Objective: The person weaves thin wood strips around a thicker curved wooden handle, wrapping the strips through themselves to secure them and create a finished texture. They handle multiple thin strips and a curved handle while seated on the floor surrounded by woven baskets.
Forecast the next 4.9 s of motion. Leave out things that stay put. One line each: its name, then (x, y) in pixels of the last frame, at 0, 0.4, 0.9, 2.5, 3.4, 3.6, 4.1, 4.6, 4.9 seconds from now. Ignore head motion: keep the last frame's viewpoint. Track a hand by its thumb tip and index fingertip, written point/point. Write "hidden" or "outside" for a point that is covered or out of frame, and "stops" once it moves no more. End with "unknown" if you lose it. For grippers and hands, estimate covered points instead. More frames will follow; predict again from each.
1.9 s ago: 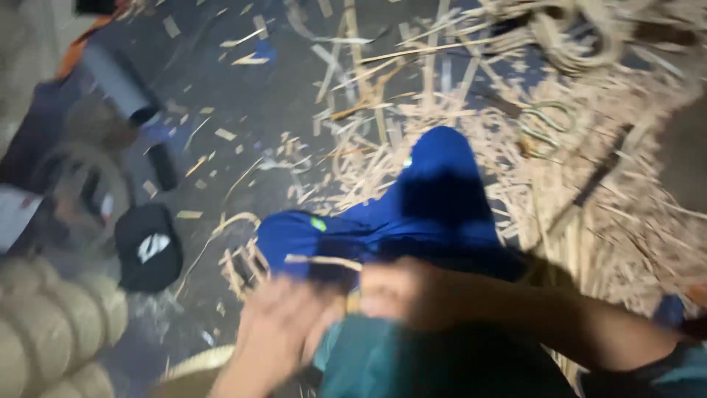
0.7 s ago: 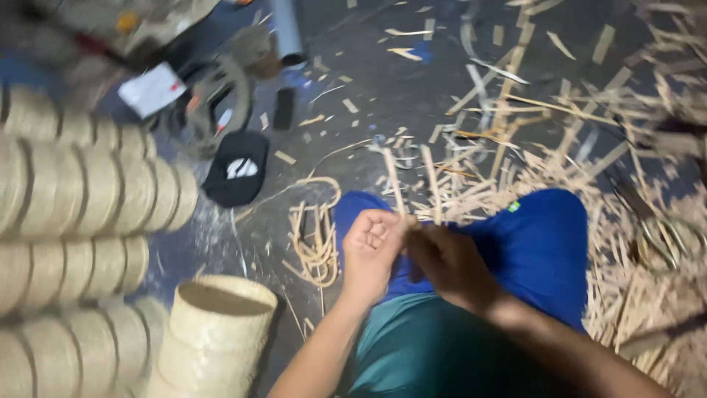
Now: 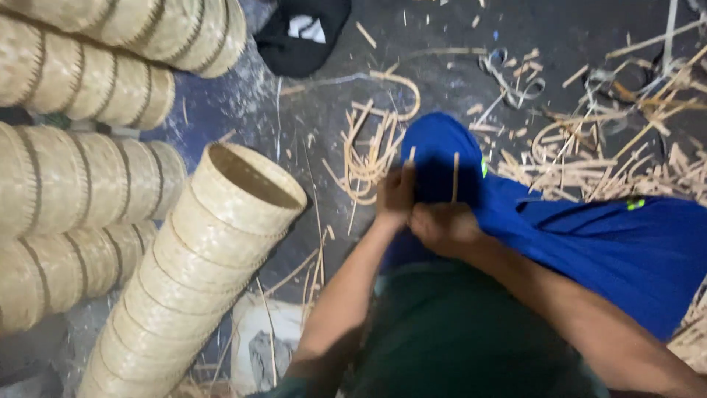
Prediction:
U-shaped wooden handle with finished wrapping: (431, 205) (437, 205) (437, 203) (476, 207) (557, 135) (578, 143) (573, 161) (554, 155) (489, 146)
large scissors with pale green loop handles: outside outside outside outside outside (678, 309) (553, 259) (524, 239) (588, 259)
left hand: (409, 165)/(412, 186) (418, 167)/(419, 175) (423, 201)/(411, 194) (442, 191)/(446, 186) (495, 161)/(492, 145) (513, 164)/(511, 150) (498, 183)/(495, 172) (493, 177)/(488, 169) (450, 145)/(445, 139)
right hand: (411, 223)/(422, 225) (422, 225)/(440, 226) (429, 209)/(440, 216) (562, 218)/(567, 214) outside (652, 320)/(687, 305) (541, 279)/(597, 256) (520, 263)/(561, 251) (588, 264)/(639, 261)

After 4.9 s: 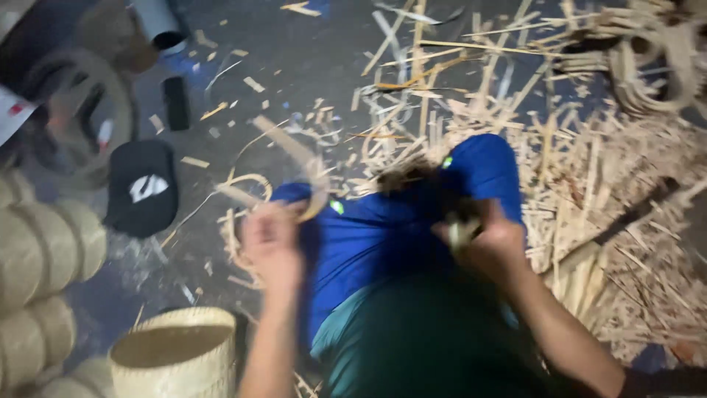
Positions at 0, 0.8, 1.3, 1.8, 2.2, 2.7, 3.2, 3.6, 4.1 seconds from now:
large scissors with pale green loop handles: (455, 216) (555, 192) stops
long thin yellowish wood strip: (442, 66) (442, 66) (442, 66) (470, 58) (421, 168) (413, 195) (435, 231) (408, 214) (419, 217)
left hand: (285, 212)/(280, 209) (254, 266)/(248, 263) (312, 229)/(309, 224) (337, 233)/(338, 227) (377, 188)/(370, 170) (384, 185)/(380, 177) (407, 210)/(404, 187) (398, 195)/(393, 178) (345, 184)/(345, 173)
right hand: (439, 229)/(466, 205) (474, 107)/(472, 102) (426, 129)/(424, 122) (446, 96)/(444, 87) (433, 220)/(425, 208) (453, 202)/(448, 196) (459, 175)/(467, 148) (431, 253)/(419, 229) (489, 260)/(484, 253)

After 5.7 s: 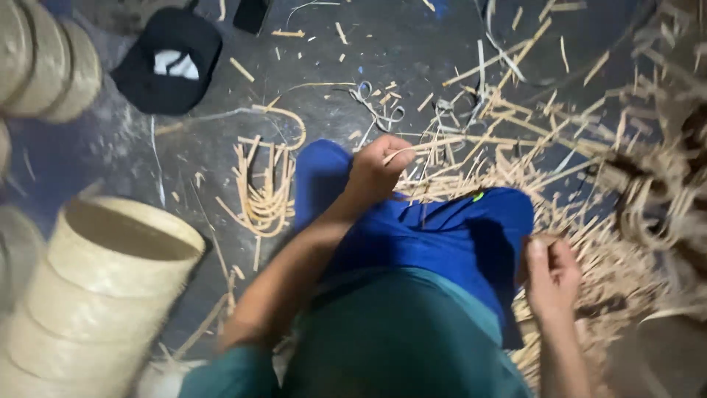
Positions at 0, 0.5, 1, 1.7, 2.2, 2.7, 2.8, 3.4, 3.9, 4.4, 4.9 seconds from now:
U-shaped bare wooden handle: (414, 149) (362, 213) (391, 245) (450, 236) (349, 185) (299, 164) (279, 165) (75, 133) (196, 192) (378, 237) (376, 223)
long thin yellowish wood strip: (470, 193) (472, 208) (474, 221) (501, 210) (484, 182) (434, 172) (424, 175) (477, 53) (510, 149) (408, 206) (423, 214)
left hand: (405, 156)/(405, 153) (355, 169)/(356, 165) (382, 197)/(387, 193) (460, 166)/(459, 178) (338, 121)/(335, 118) (261, 102)/(254, 93) (243, 100)/(235, 89) (81, 183)/(100, 179) (161, 190)/(163, 188) (382, 193)/(377, 186) (353, 235)/(353, 220)
right hand: (543, 247)/(532, 249) (514, 262)/(532, 253) (518, 217)/(513, 212) (571, 238)/(555, 236) (613, 232)/(604, 237) (494, 120)/(491, 133) (494, 84)/(495, 98) outside outside (431, 228)/(412, 216) (453, 212)/(445, 203)

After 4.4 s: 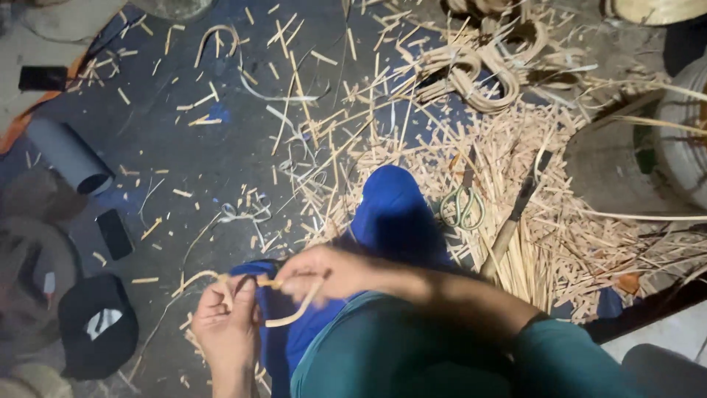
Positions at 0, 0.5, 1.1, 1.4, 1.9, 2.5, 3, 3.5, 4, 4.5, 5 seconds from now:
U-shaped bare wooden handle: (271, 318) (272, 306) (339, 293) (337, 291) (342, 280) (347, 274) (345, 274) (347, 274) (347, 275) (340, 260) (348, 258)
long thin yellowish wood strip: (271, 283) (300, 274) (353, 248) (340, 257) (352, 261) (358, 260) (356, 258) (360, 263) (359, 268) (376, 244) (355, 273)
left hand: (249, 287)/(244, 284) (256, 329)/(251, 318) (320, 295)/(322, 287) (333, 289)/(330, 284) (341, 282)/(335, 275) (349, 280)/(343, 270) (347, 280)/(339, 267) (349, 279)/(344, 267) (349, 280)/(345, 270) (327, 268)/(324, 264) (336, 265)/(333, 264)
right hand: (285, 290)/(275, 289) (318, 257)/(313, 253) (383, 210)/(381, 204) (352, 256)/(348, 247) (362, 256)/(357, 254) (368, 260)/(355, 251) (371, 254)/(368, 252) (375, 259)/(358, 263) (372, 265)/(355, 266) (391, 244)/(386, 237) (363, 278)/(366, 280)

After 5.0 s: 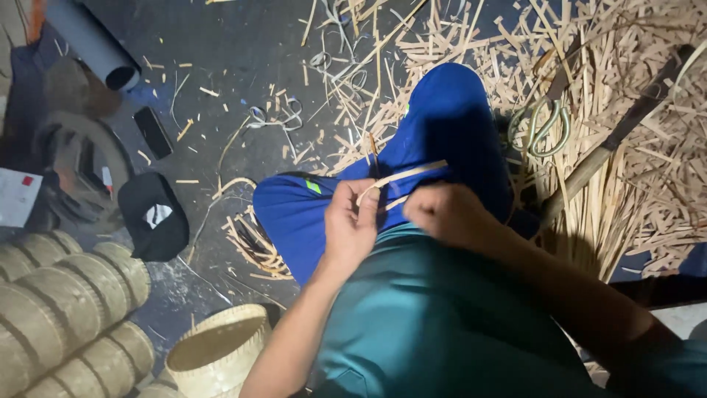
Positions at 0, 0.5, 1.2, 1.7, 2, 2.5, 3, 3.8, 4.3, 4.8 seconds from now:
U-shaped bare wooden handle: (392, 182) (395, 185) (385, 183) (408, 200) (405, 203) (387, 208) (370, 228) (389, 224) (391, 225) (408, 227)
long thin yellowish wood strip: (398, 202) (395, 203) (393, 235) (433, 196) (435, 187) (403, 233) (390, 239) (424, 229) (433, 229) (447, 203)
left hand: (376, 190)/(374, 187) (379, 191)/(379, 188) (364, 187)/(363, 186) (387, 204)/(385, 202) (386, 209)/(385, 203) (365, 221)/(369, 215) (374, 227)/(376, 225) (377, 225)/(379, 219) (375, 222)/(382, 224) (384, 229)/(390, 219)
right hand: (406, 211)/(409, 211) (403, 224)/(405, 217) (388, 221)/(376, 206) (383, 179)/(396, 187) (389, 197)/(402, 210) (472, 141)/(485, 147) (377, 235)/(377, 229) (382, 204)/(377, 202) (391, 208)/(389, 205) (399, 228)/(416, 233)

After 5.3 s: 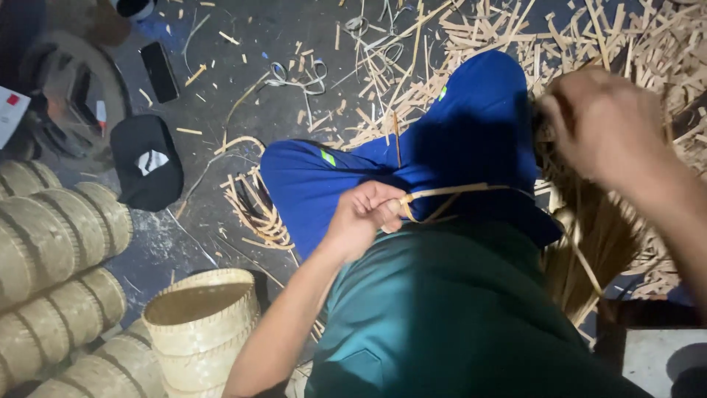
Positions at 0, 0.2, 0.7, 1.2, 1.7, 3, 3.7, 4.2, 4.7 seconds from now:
U-shaped bare wooden handle: (425, 199) (404, 198) (398, 206) (400, 219) (412, 215) (398, 213) (425, 210) (427, 210) (381, 199)
long thin yellowish wood strip: (530, 199) (532, 182) (413, 204) (411, 217) (417, 193) (417, 219) (418, 193) (433, 199) (457, 197)
left hand: (396, 203)/(403, 197) (394, 199)/(400, 195) (389, 206)/(393, 204) (400, 221)/(397, 223) (401, 222)/(399, 218) (398, 206)/(401, 202) (401, 221)/(400, 212) (399, 219)/(407, 209) (355, 202)/(363, 199)
right hand: (548, 128)/(549, 118) (425, 208)/(423, 200) (411, 201)/(402, 197) (403, 215)/(401, 209) (397, 204)/(413, 218) (412, 212)/(418, 205) (397, 202)/(415, 218) (401, 199)/(417, 218) (516, 185)/(516, 187)

